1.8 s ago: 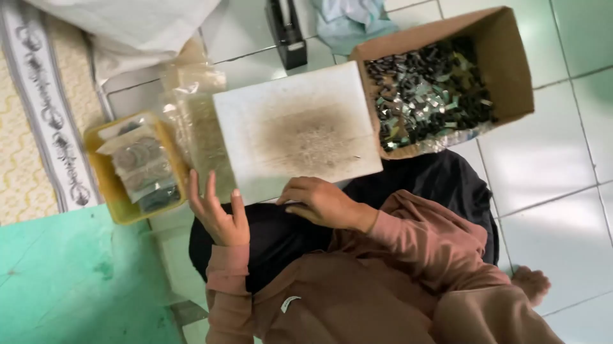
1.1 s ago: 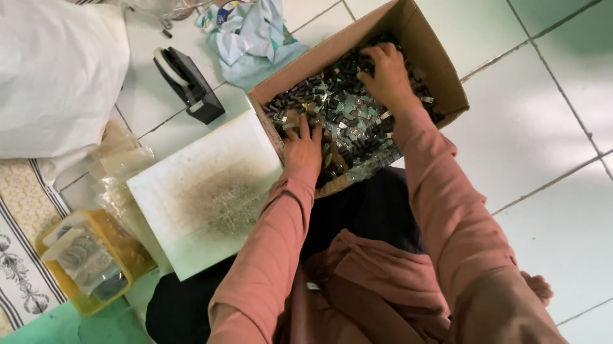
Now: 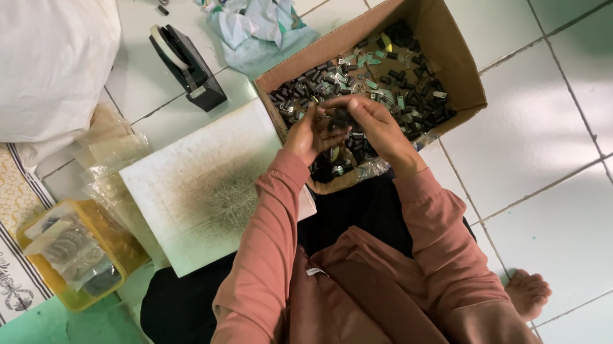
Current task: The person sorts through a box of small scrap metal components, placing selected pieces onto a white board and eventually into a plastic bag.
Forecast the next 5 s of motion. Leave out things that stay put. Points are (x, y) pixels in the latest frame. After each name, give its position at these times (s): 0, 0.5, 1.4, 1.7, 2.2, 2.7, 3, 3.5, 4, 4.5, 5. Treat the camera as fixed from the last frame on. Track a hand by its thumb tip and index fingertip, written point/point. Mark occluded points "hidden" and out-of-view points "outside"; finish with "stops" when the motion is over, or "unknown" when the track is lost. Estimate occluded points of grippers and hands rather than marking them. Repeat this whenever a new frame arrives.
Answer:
bunch of small black cylindrical pieces: (335, 120) (308, 115) (320, 114) (320, 113) (258, 163) (210, 209) (226, 204) (219, 208) (219, 205) (221, 194) (225, 196)
left hand: (315, 104)/(335, 106) (301, 100)/(312, 98) (308, 97)/(324, 87) (309, 96)/(324, 88) (265, 156)/(264, 140) (206, 211)/(189, 191) (245, 201)/(207, 183) (185, 213)/(157, 207) (198, 225)/(163, 220) (211, 236)/(167, 236) (141, 193)/(109, 187)
right hand: (348, 99)/(323, 103) (302, 130)/(302, 105) (380, 94)/(375, 81) (400, 76)/(386, 75) (318, 125)/(314, 112) (226, 204)/(203, 187) (237, 197)/(213, 186) (229, 207)/(215, 192) (224, 203)/(216, 188) (229, 184)/(228, 179) (273, 169)/(275, 169)

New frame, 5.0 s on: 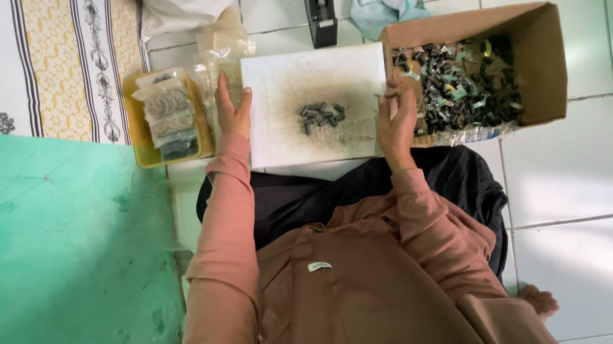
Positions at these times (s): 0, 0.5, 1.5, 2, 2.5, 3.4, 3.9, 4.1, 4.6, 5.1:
handful of small dark metal pieces: hidden hidden hidden (423, 92) (437, 81) (463, 83) (461, 79) (461, 82) (467, 84) (469, 86)
left hand: (246, 86)/(220, 71) (256, 77)/(237, 57) (427, 104)/(434, 97) (405, 108)/(410, 101) (421, 66)/(428, 69) (413, 65)/(423, 59) (417, 60)/(431, 57) (427, 71)/(432, 60) (427, 67)/(433, 61) (428, 66)/(432, 59)
right hand: (383, 98)/(387, 97) (380, 105)/(384, 102) (447, 75)/(453, 64) (433, 97)/(434, 81) (463, 67)/(454, 59) (479, 74)/(468, 67) (473, 75)/(470, 65) (473, 74)/(470, 66) (479, 70)/(473, 66) (477, 71)/(475, 68)

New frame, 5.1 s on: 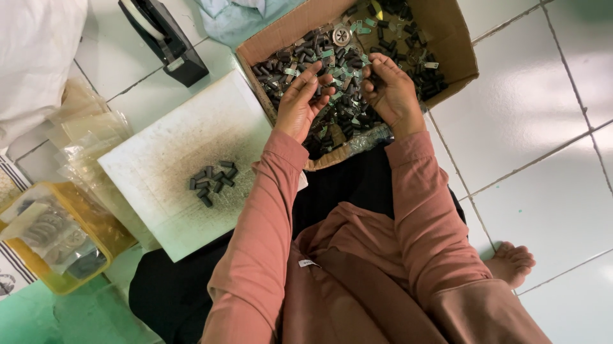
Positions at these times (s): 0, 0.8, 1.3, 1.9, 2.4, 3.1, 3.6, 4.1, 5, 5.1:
handful of small dark metal pieces: (372, 82) (186, 195) hidden hidden hidden hidden hidden hidden hidden hidden
left hand: (316, 80)/(320, 65) (177, 186)/(171, 168) (189, 195)/(169, 172) (172, 197)/(152, 173) (195, 204)/(178, 173) (325, 110)/(319, 111) (321, 93)/(318, 68) (317, 81)/(323, 72) (190, 216)/(181, 208) (193, 211)/(191, 203)
right hand: (375, 61)/(371, 58) (195, 197)/(182, 199) (214, 182)/(184, 175) (212, 179)/(181, 166) (243, 157)/(220, 142) (335, 109)/(333, 88) (340, 78)/(338, 71) (348, 73)/(344, 64) (232, 202)/(225, 193) (215, 211)/(206, 205)

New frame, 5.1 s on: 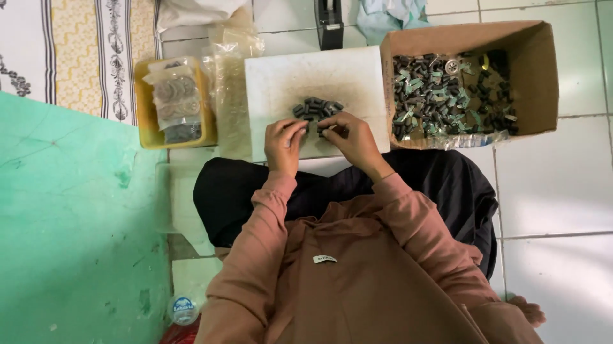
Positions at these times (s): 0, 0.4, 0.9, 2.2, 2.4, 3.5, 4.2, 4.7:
left hand: (301, 126)/(305, 119) (306, 132)/(301, 113) (309, 133)/(309, 118) (316, 142)/(305, 97) (318, 125)/(311, 98) (313, 123)/(306, 95) (299, 115)/(288, 88) (227, 141)/(223, 125)
right hand: (323, 130)/(319, 122) (333, 125)/(331, 113) (333, 128)/(330, 113) (322, 99)/(310, 91) (327, 103)/(320, 92) (340, 104)/(331, 93) (343, 102)/(332, 91) (316, 78)/(313, 64)

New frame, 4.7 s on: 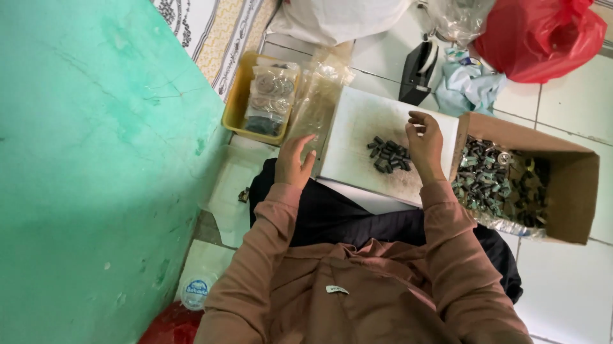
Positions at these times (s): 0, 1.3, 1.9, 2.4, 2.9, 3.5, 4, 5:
small clear plastic bag: hidden (317, 135) (349, 205) (395, 219) (410, 222) (372, 207) (381, 205) (390, 208)
left hand: (313, 149)/(315, 134) (294, 131)/(315, 145) (358, 199)/(351, 193) (387, 220)/(383, 206) (408, 231)/(418, 218) (365, 184)/(373, 192) (369, 175)/(379, 184) (378, 179)/(389, 186)
right hand: (410, 126)/(412, 113) (335, 139)/(330, 136) (397, 232)/(402, 218) (419, 227)/(426, 218) (412, 230)/(417, 232) (371, 172)/(394, 135) (389, 160)/(398, 149) (389, 149)/(398, 145)

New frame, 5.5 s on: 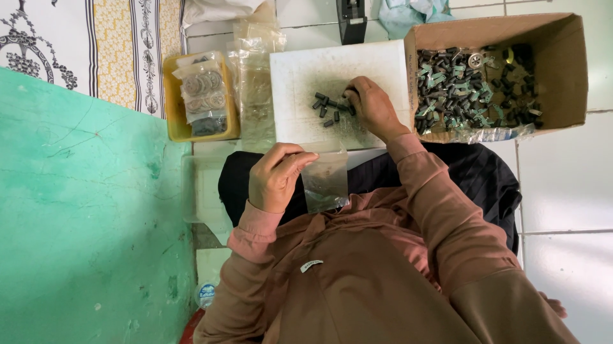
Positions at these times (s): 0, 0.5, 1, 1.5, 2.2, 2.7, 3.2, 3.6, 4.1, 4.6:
bunch of small black cylindrical pieces: (350, 99) (384, 85) (388, 81) (365, 112) (359, 132) hidden hidden hidden hidden hidden
small clear plastic bag: (325, 178) (324, 177) (335, 174) (345, 166) (343, 167) (346, 156) (334, 157) (339, 157) (345, 157) (353, 144)
handful of small black cylindrical pieces: hidden hidden hidden hidden hidden (355, 118) (364, 108) (366, 107) (387, 94) (411, 87)
left hand: (306, 153)/(317, 155) (309, 154)/(314, 152) (320, 147)/(328, 150) (351, 139)/(348, 145) (343, 136)/(344, 146) (344, 140)/(339, 146) (324, 155)/(323, 162) (324, 155)/(326, 160) (335, 157)/(335, 160) (353, 136)/(351, 138)
right hand: (344, 92)/(349, 89) (386, 73)/(380, 72) (402, 46)/(387, 64) (389, 74)/(370, 100) (375, 94)/(352, 111) (393, 86)/(362, 91) (355, 127)/(367, 88) (355, 113)/(364, 100) (387, 81)/(382, 85) (424, 53)/(409, 67)

